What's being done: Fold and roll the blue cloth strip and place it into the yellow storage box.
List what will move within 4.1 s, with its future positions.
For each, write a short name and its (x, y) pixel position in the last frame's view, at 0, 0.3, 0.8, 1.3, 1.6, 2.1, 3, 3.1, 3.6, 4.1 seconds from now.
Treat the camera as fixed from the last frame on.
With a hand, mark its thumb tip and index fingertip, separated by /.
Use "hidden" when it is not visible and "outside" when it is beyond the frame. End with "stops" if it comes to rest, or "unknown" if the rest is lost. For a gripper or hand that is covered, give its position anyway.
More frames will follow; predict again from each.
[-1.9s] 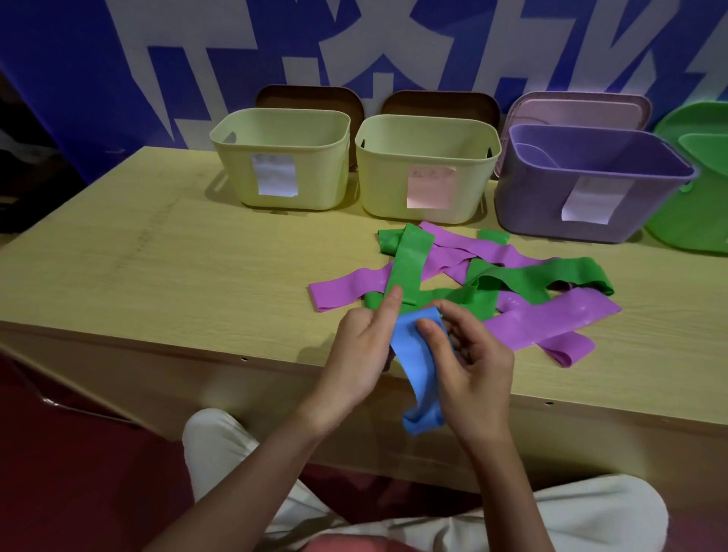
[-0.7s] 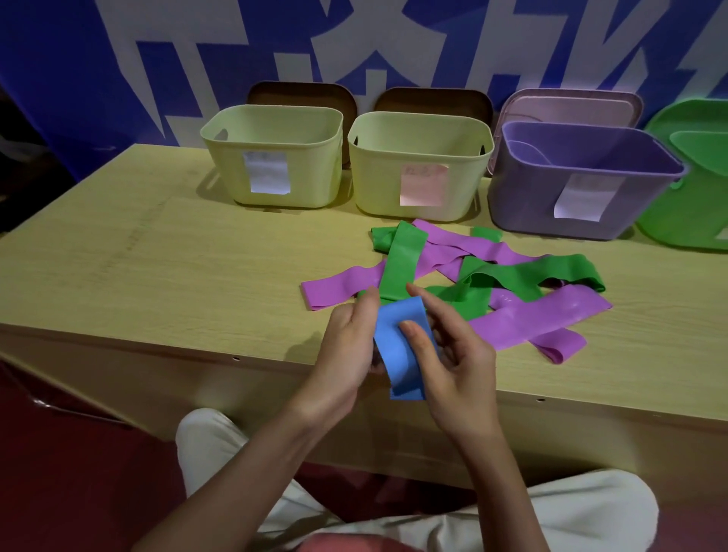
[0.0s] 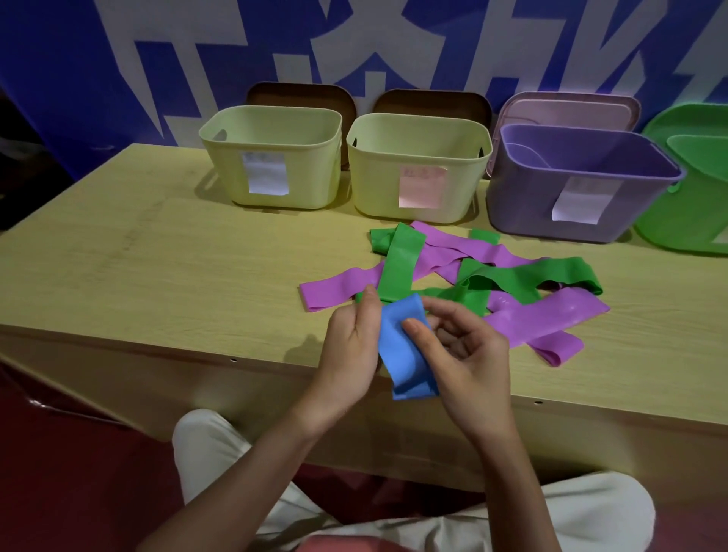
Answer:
blue cloth strip: (405, 346) (405, 347) (403, 338) (405, 336) (396, 336) (402, 335) (396, 325) (399, 325) stops
left hand: (374, 282)/(387, 323) (383, 276)/(382, 316) (381, 273)/(386, 324) (387, 277)/(377, 335) (375, 274)/(363, 331) (386, 268)/(368, 323) (371, 266)/(381, 313) (380, 271)/(388, 314) (375, 277)/(375, 323) (387, 281)/(374, 311)
right hand: (409, 323)/(409, 301) (408, 314)/(412, 298) (400, 311)/(409, 280) (401, 308)/(403, 315) (397, 319)/(393, 306) (404, 313)/(400, 311) (402, 320)/(411, 277) (408, 318)/(409, 284) (403, 317)/(408, 297) (410, 321)/(413, 277)

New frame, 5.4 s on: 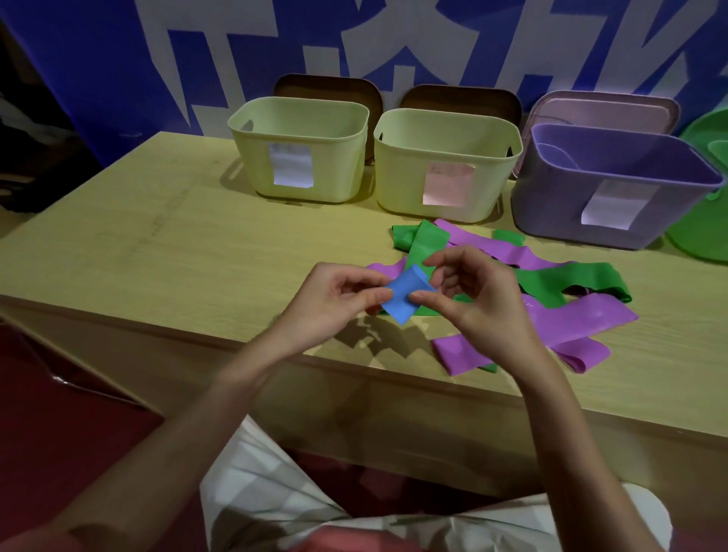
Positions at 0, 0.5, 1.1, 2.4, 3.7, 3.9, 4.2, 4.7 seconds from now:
blue cloth strip: (406, 293) (389, 268) (361, 194) (325, 147) (334, 151) (333, 157) (334, 163) (334, 166)
left hand: (388, 294)/(397, 276) (370, 249)/(377, 276) (352, 189)/(364, 213) (325, 159)/(322, 153) (316, 138)/(318, 136) (331, 143)/(330, 148) (343, 153)/(340, 157) (360, 161)/(339, 152)
right hand: (407, 297)/(423, 265) (398, 267)/(394, 254) (370, 197)/(360, 196) (360, 123)/(362, 103) (373, 101)/(376, 85) (364, 98)/(367, 83) (355, 106)/(359, 90) (357, 102)/(361, 87)

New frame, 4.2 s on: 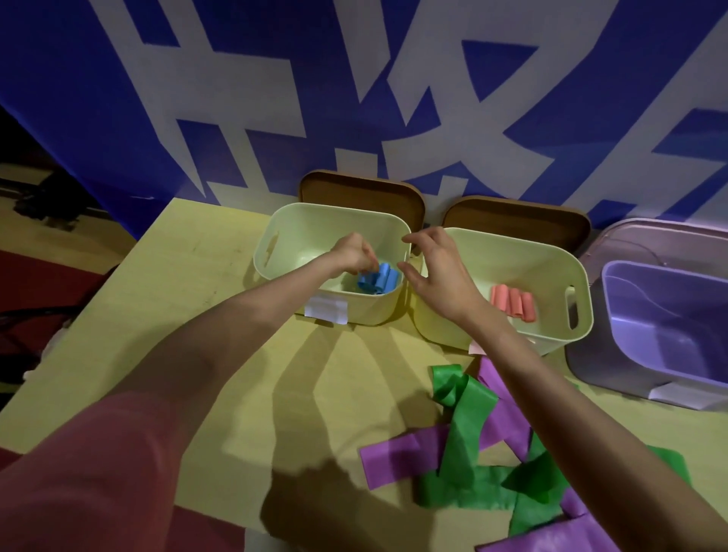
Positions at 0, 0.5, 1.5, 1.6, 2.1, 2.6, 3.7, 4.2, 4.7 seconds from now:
blue cloth strip: (367, 279) (368, 281) (348, 230) (351, 229) (355, 228) (357, 226) (358, 237) (338, 259) (353, 275)
left hand: (377, 268)/(374, 267) (397, 276)/(373, 260) (342, 230)/(347, 229) (342, 227)/(350, 226) (351, 234)/(352, 221) (349, 233)/(344, 222) (357, 238)/(349, 229) (346, 254)/(336, 250) (369, 264)/(350, 261)
right hand: (399, 262)/(403, 234) (401, 254)/(406, 227) (358, 231)/(368, 229) (361, 239)/(378, 225) (363, 232)/(359, 221) (355, 247)/(356, 223) (360, 245)/(362, 231) (377, 239)/(378, 228) (388, 244)/(387, 232)

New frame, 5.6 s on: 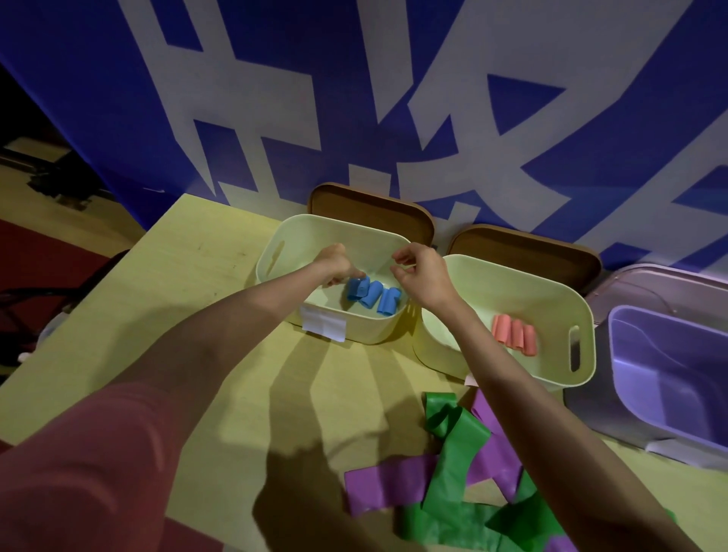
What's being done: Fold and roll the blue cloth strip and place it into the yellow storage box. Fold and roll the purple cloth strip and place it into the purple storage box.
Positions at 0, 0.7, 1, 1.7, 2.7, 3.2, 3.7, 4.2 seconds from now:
left hand: (367, 275)/(347, 270) (350, 283)/(347, 275) (351, 276)/(348, 273) (400, 394)/(404, 386) (439, 523)/(444, 516) outside outside outside
right hand: (394, 263)/(395, 254) (396, 262)/(396, 253) (396, 261)/(395, 251) (500, 402)/(507, 375) outside outside outside outside

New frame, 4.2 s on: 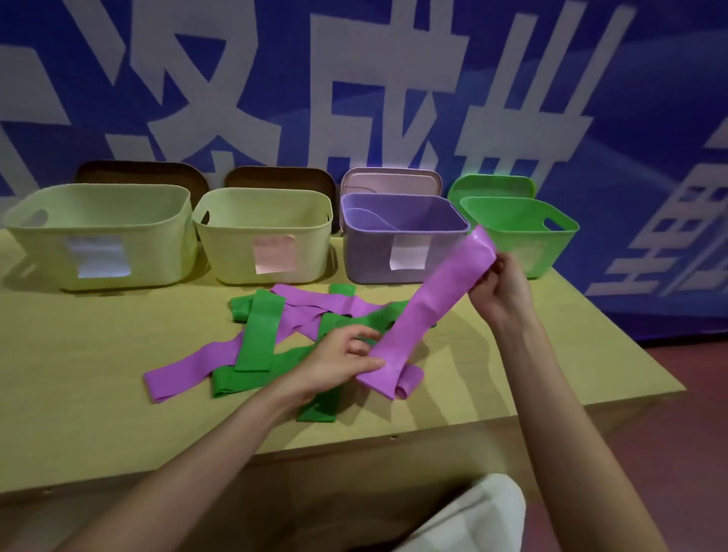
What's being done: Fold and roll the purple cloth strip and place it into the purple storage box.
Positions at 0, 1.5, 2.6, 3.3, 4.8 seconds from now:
purple cloth strip: (430, 307) (460, 333) (454, 340) stops
left hand: (382, 363)/(381, 337) (456, 383)/(462, 379) (447, 398)/(446, 391) (421, 409)/(437, 401) (444, 391)/(442, 381)
right hand: (482, 256)/(489, 255) (481, 285)/(477, 276) (463, 405)/(462, 400) (466, 416)/(460, 407) (465, 390)/(469, 396)

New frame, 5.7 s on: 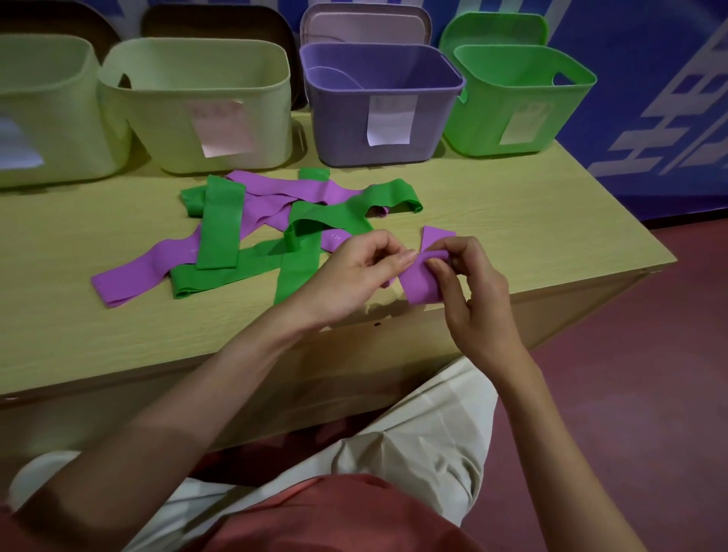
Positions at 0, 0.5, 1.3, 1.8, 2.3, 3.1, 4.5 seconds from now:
purple cloth strip: (424, 273) (406, 276) (356, 285) (311, 306) (268, 306) (258, 310) (253, 304)
left hand: (414, 252)/(413, 267) (382, 236)/(382, 264) (327, 217)/(335, 270) (276, 228)/(286, 290) (221, 232)/(258, 290) (223, 244)/(229, 298) (212, 214)/(225, 285)
right hand: (433, 261)/(427, 252) (421, 248)/(413, 251) (362, 248)/(362, 229) (311, 257)/(318, 271) (274, 266)/(275, 229) (259, 274)/(270, 247) (247, 260)/(259, 252)

